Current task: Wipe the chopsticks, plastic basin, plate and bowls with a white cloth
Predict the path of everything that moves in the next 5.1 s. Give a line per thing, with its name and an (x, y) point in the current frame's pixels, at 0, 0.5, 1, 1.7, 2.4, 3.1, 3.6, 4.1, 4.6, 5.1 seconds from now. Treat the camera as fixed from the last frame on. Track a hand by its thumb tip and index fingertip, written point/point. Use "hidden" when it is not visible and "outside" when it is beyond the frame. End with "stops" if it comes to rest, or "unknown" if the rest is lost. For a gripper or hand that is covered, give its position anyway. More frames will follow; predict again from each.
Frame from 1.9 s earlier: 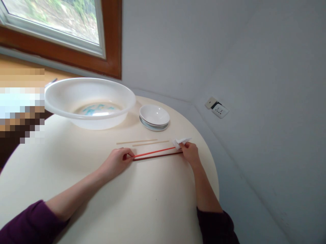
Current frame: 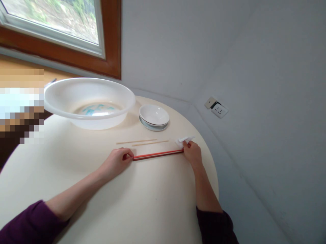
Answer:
white cloth: (184, 141) (184, 141) (184, 141) (184, 140) (184, 141) (184, 141) (184, 141) (184, 140) (176, 142) (175, 142)
left hand: (131, 157)/(133, 161) (131, 157)/(132, 161) (128, 156)/(130, 158) (130, 157)/(131, 159) (131, 157)/(132, 160) (131, 157)/(131, 159) (133, 156)/(137, 148) (131, 152)/(131, 154) (130, 150)/(131, 152) (129, 149)/(131, 151)
right hand: (184, 141)/(182, 145) (183, 142)/(182, 145) (183, 142)/(182, 145) (183, 141)/(182, 145) (183, 142)/(182, 145) (184, 142)/(183, 145) (183, 141)/(182, 146) (183, 140)/(181, 144) (175, 144)/(170, 141) (175, 146)/(170, 141)

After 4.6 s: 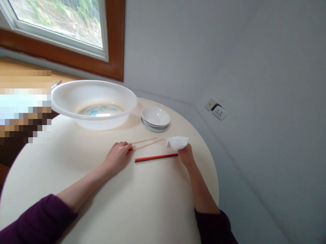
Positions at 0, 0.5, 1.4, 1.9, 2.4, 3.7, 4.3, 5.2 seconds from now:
white cloth: (177, 143) (176, 143) (176, 143) (178, 142) (166, 149) (164, 147) (160, 150) (162, 154)
light wooden chopstick: (148, 144) (149, 146) (149, 149) (150, 148) (149, 135) (170, 144) (163, 147) (139, 143)
left hand: (132, 150)/(133, 152) (131, 149)/(133, 151) (128, 149)/(131, 150) (128, 147)/(130, 149) (130, 141)/(129, 144) (139, 151)/(138, 159) (142, 152)/(137, 161) (121, 132)/(121, 134)
right hand: (176, 145)/(171, 142) (176, 147)/(171, 142) (175, 147)/(171, 143) (174, 145)/(172, 140) (160, 152)/(159, 149) (157, 148)/(157, 149) (153, 149)/(155, 150) (159, 158)/(157, 158)

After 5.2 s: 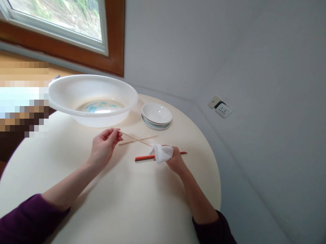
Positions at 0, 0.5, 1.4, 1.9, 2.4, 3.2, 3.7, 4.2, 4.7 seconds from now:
white cloth: (162, 152) (150, 162) (167, 149) (170, 147) (171, 147) (162, 148) (167, 146) (173, 141) (176, 141)
light wooden chopstick: (140, 141) (126, 137) (142, 155) (141, 157) (141, 163) (141, 146) (152, 150) (153, 154) (152, 155)
left hand: (120, 130)/(120, 131) (132, 140)/(132, 144) (141, 156)/(135, 165) (144, 156)/(136, 168) (144, 166)/(137, 174) (137, 145)/(138, 146) (135, 152)/(134, 157) (135, 154)/(137, 159) (127, 145)/(129, 141)
right hand: (160, 157)/(158, 157) (150, 164)/(148, 167) (158, 147)/(158, 153) (161, 146)/(162, 149) (165, 146)/(165, 149) (161, 150)/(163, 155) (168, 145)/(169, 149) (174, 141)/(173, 145) (173, 143)/(173, 141)

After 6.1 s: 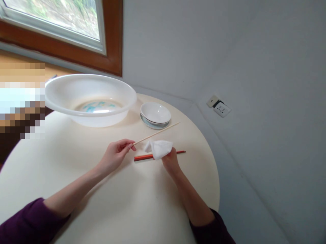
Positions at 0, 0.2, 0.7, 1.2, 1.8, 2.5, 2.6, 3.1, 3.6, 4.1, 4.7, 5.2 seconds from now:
white cloth: (160, 148) (151, 156) (157, 153) (176, 144) (155, 160) (154, 161) (154, 163) (173, 146) (157, 154) (165, 145) (175, 143) (157, 156)
light wooden chopstick: (154, 134) (163, 147) (160, 148) (146, 140) (123, 139) (141, 158) (141, 160) (141, 157) (142, 160) (141, 158) (138, 155) (128, 151)
left hand: (134, 144)/(136, 146) (142, 153)/(143, 156) (139, 151)/(134, 160) (126, 136)/(125, 141) (128, 137)/(130, 145) (145, 155)/(135, 169) (145, 156)/(135, 170) (143, 156)/(133, 168) (145, 158)/(134, 170) (144, 156)/(134, 168) (141, 155)/(140, 162) (141, 156)/(140, 158)
right hand: (155, 151)/(154, 151) (142, 158)/(142, 153) (150, 148)/(150, 153) (168, 141)/(167, 142) (151, 161)/(148, 159) (143, 159)/(143, 159) (142, 160)/(142, 157) (166, 140)/(166, 142) (149, 160)/(149, 148) (157, 148)/(157, 144) (173, 140)/(172, 140) (148, 157)/(147, 156)

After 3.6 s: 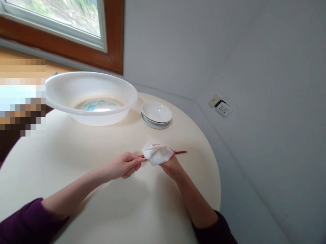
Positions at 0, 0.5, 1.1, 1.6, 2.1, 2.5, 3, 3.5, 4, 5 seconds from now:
white cloth: (158, 154) (167, 146) (176, 143) (158, 157) (166, 151) stops
light wooden chopstick: (143, 161) (142, 158) (139, 155) (129, 151) (145, 146) (152, 148) (153, 150) (154, 150) stops
left hand: (146, 158)/(134, 170) (145, 156)/(134, 168) (142, 155)/(141, 162) (142, 156)/(141, 158) (136, 144)/(135, 146) (135, 151)/(134, 155) (135, 153)/(133, 157) stops
right hand: (150, 160)/(150, 148) (158, 148)/(159, 144) (175, 140)/(174, 140) (149, 158)/(148, 156) (163, 148)/(158, 150) (168, 147)/(162, 148) (169, 148)/(162, 149) (170, 149)/(163, 150) (171, 150)/(163, 150) (171, 153)/(163, 152)

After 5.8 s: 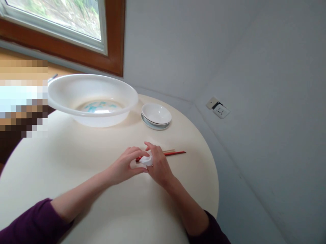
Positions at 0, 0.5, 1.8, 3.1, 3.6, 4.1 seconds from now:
white cloth: (146, 160) (122, 132) (126, 142) (194, 186) (203, 188) (203, 188)
bright red chopstick: (167, 154) (162, 155) (189, 146) (192, 151) stops
dark red chopstick: (167, 155) (162, 156) (189, 147) (192, 153) stops
light wooden chopstick: (167, 152) (160, 153) (187, 145) stops
light wooden chopstick: (166, 150) (160, 152) (187, 144) stops
left hand: (146, 168)/(148, 158) (124, 135)/(123, 136) (130, 140)/(128, 142) (139, 157)/(135, 157) (134, 153)/(131, 154) (119, 154)/(117, 156)
right hand: (147, 157)/(144, 143) (144, 162)/(146, 147) (179, 151)/(178, 142) (186, 154)/(187, 156) (196, 154)/(191, 154) (166, 149)/(162, 149)

